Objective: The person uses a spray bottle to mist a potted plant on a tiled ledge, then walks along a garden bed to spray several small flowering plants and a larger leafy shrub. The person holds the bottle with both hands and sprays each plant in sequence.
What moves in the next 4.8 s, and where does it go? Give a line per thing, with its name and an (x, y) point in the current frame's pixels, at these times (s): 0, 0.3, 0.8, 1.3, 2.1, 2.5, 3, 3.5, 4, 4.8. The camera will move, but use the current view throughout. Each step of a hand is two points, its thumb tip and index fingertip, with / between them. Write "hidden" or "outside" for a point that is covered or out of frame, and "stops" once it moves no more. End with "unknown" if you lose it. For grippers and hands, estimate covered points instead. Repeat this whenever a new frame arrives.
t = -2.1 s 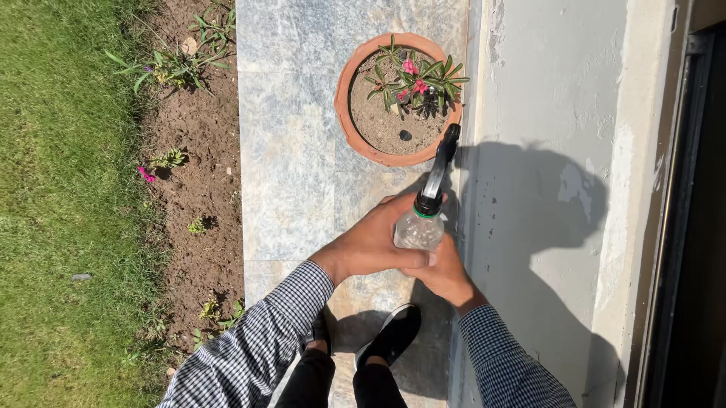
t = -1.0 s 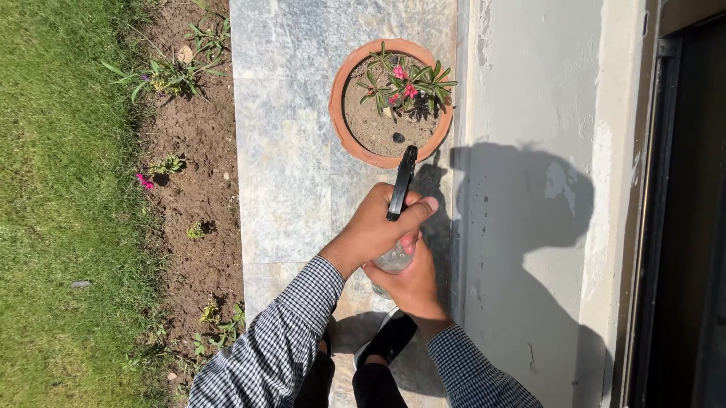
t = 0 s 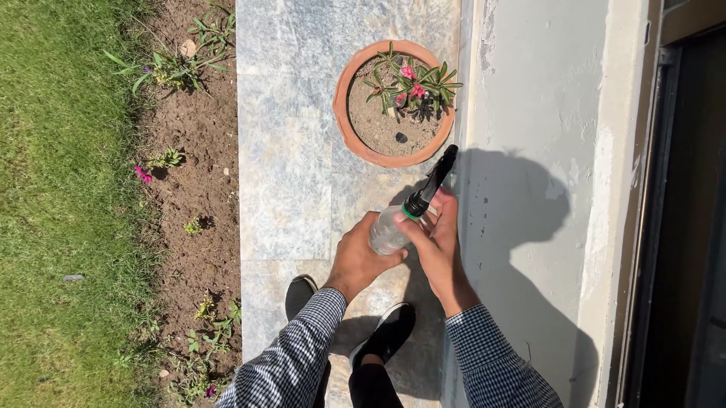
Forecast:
clear spray bottle with black trigger head: (403, 219) (388, 219) (390, 213) (389, 218) (398, 245) (398, 254) (401, 254) (406, 253) (413, 249) (439, 220)
left hand: (408, 256)/(388, 224) (398, 258)/(370, 241) (391, 251)/(377, 226) (397, 260)/(383, 232) (401, 281)/(391, 245) (398, 285)/(391, 251) (400, 285)/(395, 251) (410, 288)/(403, 254) (417, 282)/(409, 251) (452, 255)/(436, 226)
right hand: (395, 219)/(428, 188) (388, 173)/(406, 155) (393, 146)/(396, 164) (384, 158)/(386, 179) (397, 192)/(397, 214) (401, 210)/(400, 230) (403, 211)/(404, 234) (408, 209)/(408, 231) (410, 205)/(411, 230) (430, 175)/(430, 195)

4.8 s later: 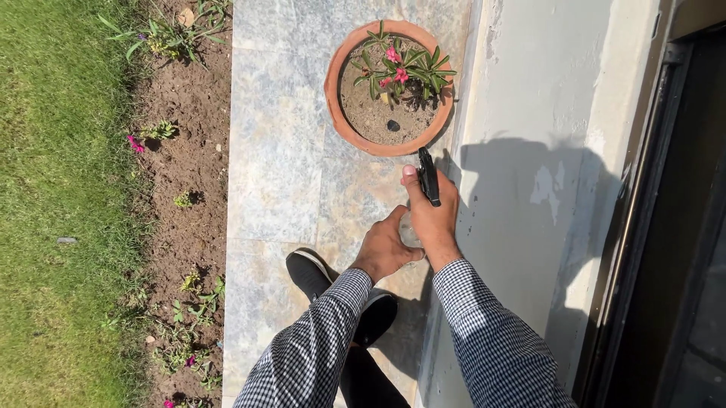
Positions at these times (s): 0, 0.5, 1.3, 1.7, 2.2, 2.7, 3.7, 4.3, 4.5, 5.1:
clear spray bottle with black trigger head: (414, 215) (426, 192) (438, 173) (428, 163) (400, 149) (394, 175) (379, 187) (419, 194) (430, 188) (447, 177)
left hand: (425, 253)/(414, 221) (439, 233)/(424, 203) (451, 203)/(439, 170) (454, 209)/(443, 181) (423, 210)/(421, 185) (402, 222)/(409, 202) (380, 227)/(377, 199) (411, 236)/(410, 203) (431, 226)/(424, 196) (453, 214)/(442, 182)
right hand: (406, 168)/(406, 188) (420, 139)/(416, 161) (419, 120)/(423, 141) (403, 114)/(414, 138) (382, 98)/(396, 123) (374, 133)/(383, 148) (363, 150)/(370, 162) (412, 142)/(409, 160) (425, 131)/(421, 156) (438, 124)/(434, 144)

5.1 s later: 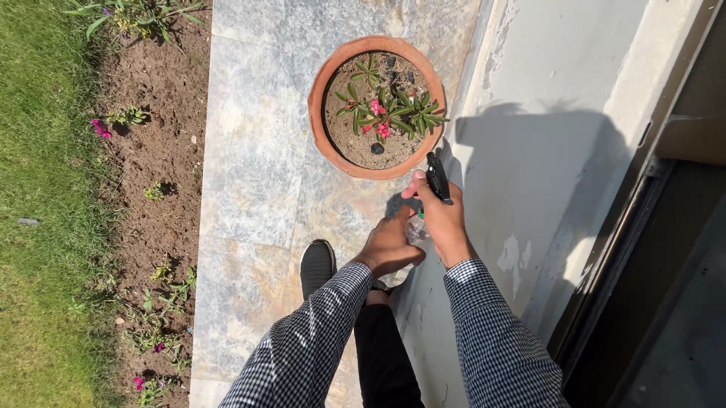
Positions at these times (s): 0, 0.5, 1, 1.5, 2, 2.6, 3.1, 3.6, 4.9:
clear spray bottle with black trigger head: (420, 224) (422, 223) (424, 229) (413, 230) (418, 222) (404, 216) (321, 204) (277, 123) (289, 167)
left hand: (420, 262)/(415, 223) (423, 265)/(416, 227) (419, 271)/(417, 231) (416, 271)/(414, 232) (418, 264)/(414, 223) (411, 259)/(410, 221) (309, 238)/(331, 204) (283, 152)/(285, 132) (288, 186)/(282, 169)
right hand: (416, 172)/(411, 190) (425, 169)/(417, 186) (426, 181)/(428, 179) (414, 183)/(412, 199) (418, 171)/(419, 194) (397, 172)/(400, 189) (304, 178)/(316, 172) (271, 77)/(277, 101) (289, 136)/(297, 170)

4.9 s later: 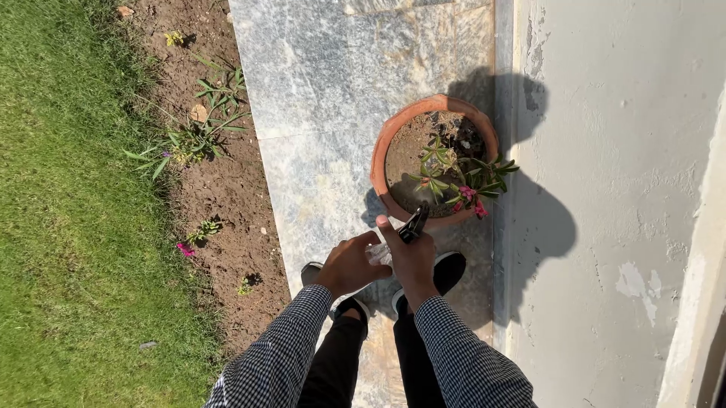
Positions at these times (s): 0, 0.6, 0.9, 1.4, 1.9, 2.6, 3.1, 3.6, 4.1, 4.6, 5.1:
clear spray bottle with black trigger head: (386, 249) (394, 251) (393, 248) (381, 247) (385, 249) (420, 272) (452, 302) (548, 245) (557, 260) (562, 269) (533, 274)
left hand: (394, 269)/(376, 250) (404, 273)/(387, 254) (404, 272)/(388, 251) (397, 266)/(389, 246) (401, 265)/(392, 246) (434, 295)/(423, 267) (466, 328)/(456, 276) (560, 276)/(536, 231) (579, 298)/(546, 258) (600, 287)/(551, 261) (564, 296)/(516, 269)
right hand: (379, 224)/(391, 247) (386, 224)/(402, 246) (382, 222)/(396, 240) (378, 225)/(388, 239) (379, 222)/(390, 228) (415, 247)/(426, 265) (446, 283)/(444, 284) (552, 189)/(539, 205) (514, 205)/(527, 228) (529, 194)/(533, 222) (502, 206)/(511, 234)

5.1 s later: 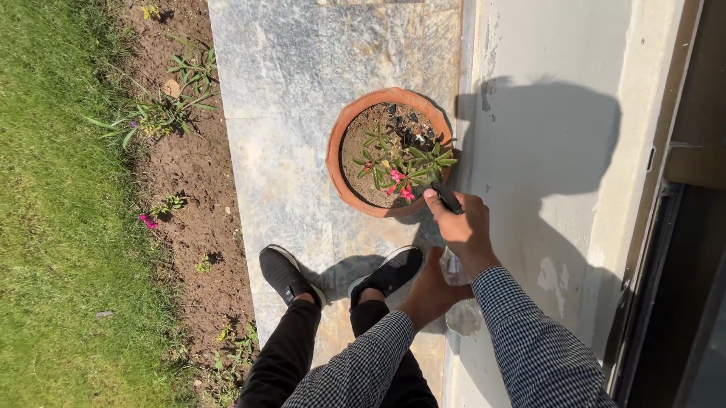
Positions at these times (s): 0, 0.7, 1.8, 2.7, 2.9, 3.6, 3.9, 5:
clear spray bottle with black trigger head: (456, 261) (479, 280) (475, 216) (491, 266) (467, 275) (349, 267) (322, 258) (289, 244)
left hand: (481, 283)/(448, 258) (502, 315)/(476, 274) (505, 226)/(476, 212) (518, 284)/(484, 254) (488, 307)/(458, 251) (355, 299)/(353, 268) (318, 284)/(324, 256) (290, 277)/(300, 234)
right hand: (431, 193)/(437, 220) (438, 209)/(453, 239) (423, 147)/(436, 176) (455, 193)/(457, 218) (431, 210)/(437, 235) (336, 214)/(354, 223) (318, 238)/(330, 237) (292, 243)/(303, 218)

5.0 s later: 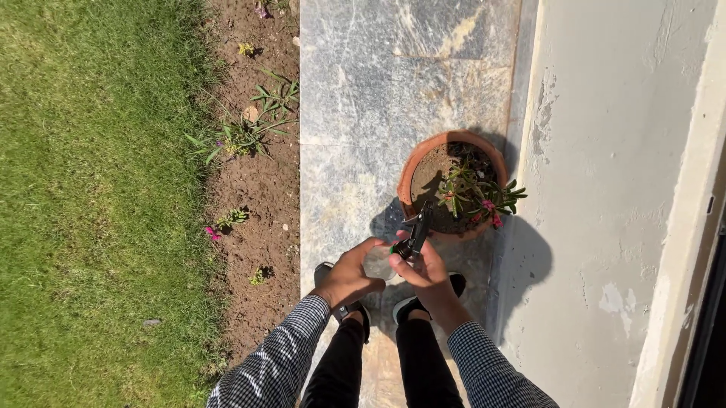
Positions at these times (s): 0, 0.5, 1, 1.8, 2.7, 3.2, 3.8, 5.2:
clear spray bottle with black trigger head: (386, 258) (389, 263) (386, 317) (434, 388) (444, 311) (450, 317) (460, 312) (451, 316)
left hand: (386, 288)/(393, 250) (373, 281)/(392, 234) (382, 378)/(421, 332) outside/(449, 332) (437, 347)/(424, 305) (441, 351)/(432, 316) (449, 347)/(444, 307) (438, 352)/(437, 317)
right hand: (393, 257)/(399, 236) (386, 274)/(393, 251) (384, 301)/(390, 283) (420, 361)/(408, 339) (477, 257)/(462, 266) (477, 245)/(465, 262) (492, 254)/(481, 268) (485, 260)/(474, 279)

